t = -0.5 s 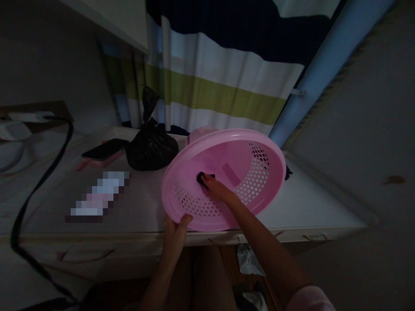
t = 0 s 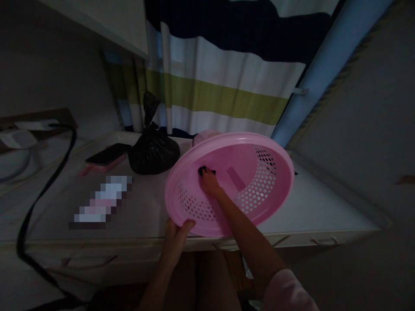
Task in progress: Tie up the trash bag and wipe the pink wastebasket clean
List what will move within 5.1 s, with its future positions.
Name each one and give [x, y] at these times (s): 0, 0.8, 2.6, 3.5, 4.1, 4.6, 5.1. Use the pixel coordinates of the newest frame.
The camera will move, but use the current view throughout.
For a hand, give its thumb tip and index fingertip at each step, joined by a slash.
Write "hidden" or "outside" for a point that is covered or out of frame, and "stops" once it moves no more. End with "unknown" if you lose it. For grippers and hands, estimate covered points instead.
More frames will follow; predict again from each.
small black wiping cloth: [204, 171] hidden [193, 169] [185, 171] [196, 171] [183, 173] [195, 168]

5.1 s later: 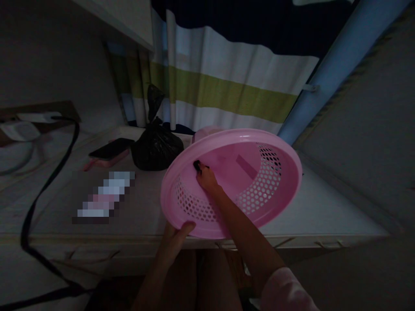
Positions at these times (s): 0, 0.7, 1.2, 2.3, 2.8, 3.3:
small black wiping cloth: [198, 166] [187, 170] [214, 170] [222, 171] [192, 175] [192, 168]
right hand: [199, 171]/[197, 164] [190, 184]/[189, 160] [206, 175]/[210, 169] [217, 179]/[217, 172] [192, 174]/[188, 161] [193, 169]/[188, 156]

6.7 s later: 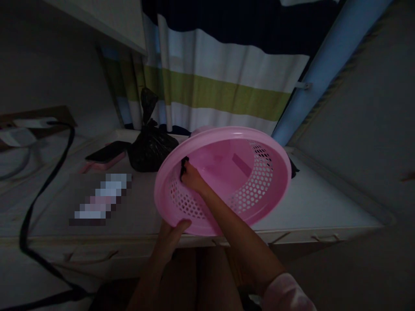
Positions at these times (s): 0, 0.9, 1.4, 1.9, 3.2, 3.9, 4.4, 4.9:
pink plastic wastebasket: hidden [218, 180] [227, 184] stops
small black wiping cloth: [184, 166] [202, 174] [194, 165] hidden [186, 164] [195, 172] [192, 166] [190, 161]
right hand: [183, 173]/[181, 162] [198, 179]/[199, 180] [195, 171]/[193, 160] [186, 156]/[183, 145] [182, 156]/[180, 144] [194, 180]/[193, 170] [188, 152]/[181, 151] [190, 162]/[187, 153]

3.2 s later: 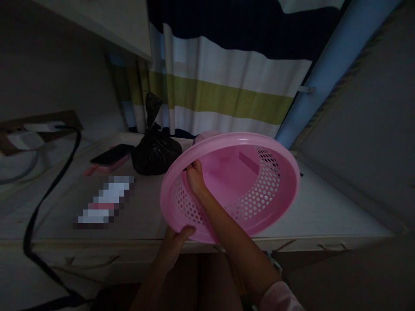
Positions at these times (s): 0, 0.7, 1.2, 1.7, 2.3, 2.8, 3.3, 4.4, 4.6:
pink plastic wastebasket: [230, 187] [227, 189] [230, 189] [230, 188] [214, 184] [224, 188] [228, 188] [233, 191] [227, 186]
small black wiping cloth: [188, 168] [197, 176] [195, 170] [192, 165] [199, 172] [196, 172] hidden [197, 164] [195, 164]
left hand: [192, 225]/[186, 209] [191, 224]/[186, 209] [191, 225]/[187, 210] [191, 225]/[187, 211] [176, 206]/[172, 199] [191, 223]/[182, 204] [193, 225]/[189, 208] stops
right hand: [184, 160]/[182, 148] [196, 184]/[196, 173] [190, 156]/[184, 155] [192, 166]/[189, 157] [195, 175]/[197, 177] [197, 177]/[194, 172] unknown

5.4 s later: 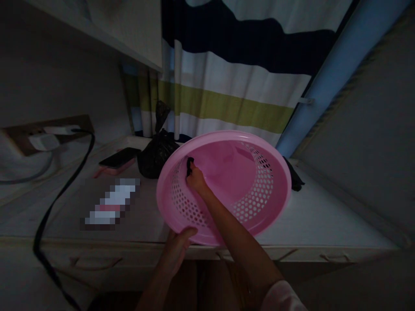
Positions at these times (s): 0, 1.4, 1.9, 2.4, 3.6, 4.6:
pink plastic wastebasket: [224, 187] [231, 193] [227, 190] [230, 187] [224, 190] [224, 190]
small black wiping cloth: [189, 165] [195, 177] [190, 174] [207, 179] [198, 173] [196, 175]
left hand: [195, 227]/[189, 210] [194, 228]/[186, 215] [196, 227]/[188, 212] [200, 213]/[200, 212] [193, 223]/[185, 206] [192, 225]/[185, 208]
right hand: [190, 176]/[188, 162] [194, 181]/[190, 174] [192, 183]/[189, 169] [191, 183]/[190, 183] [197, 177]/[197, 169] [195, 181]/[195, 171]

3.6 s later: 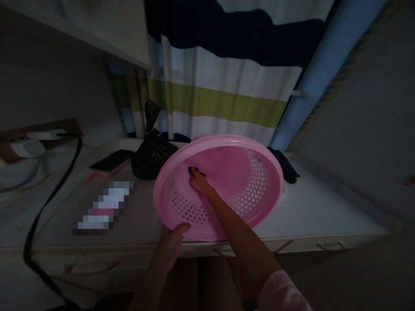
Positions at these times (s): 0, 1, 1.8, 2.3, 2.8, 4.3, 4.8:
pink plastic wastebasket: [219, 187] [219, 187] [216, 185] [221, 186] [209, 181] [216, 185] [218, 186]
small black wiping cloth: [193, 171] [191, 174] [189, 178] [190, 172] [185, 182] [176, 179] [192, 179]
right hand: [192, 176]/[192, 167] [191, 180]/[190, 169] [189, 187]/[188, 174] [189, 180]/[189, 169] [186, 192]/[182, 178] [175, 177]/[177, 159] unknown

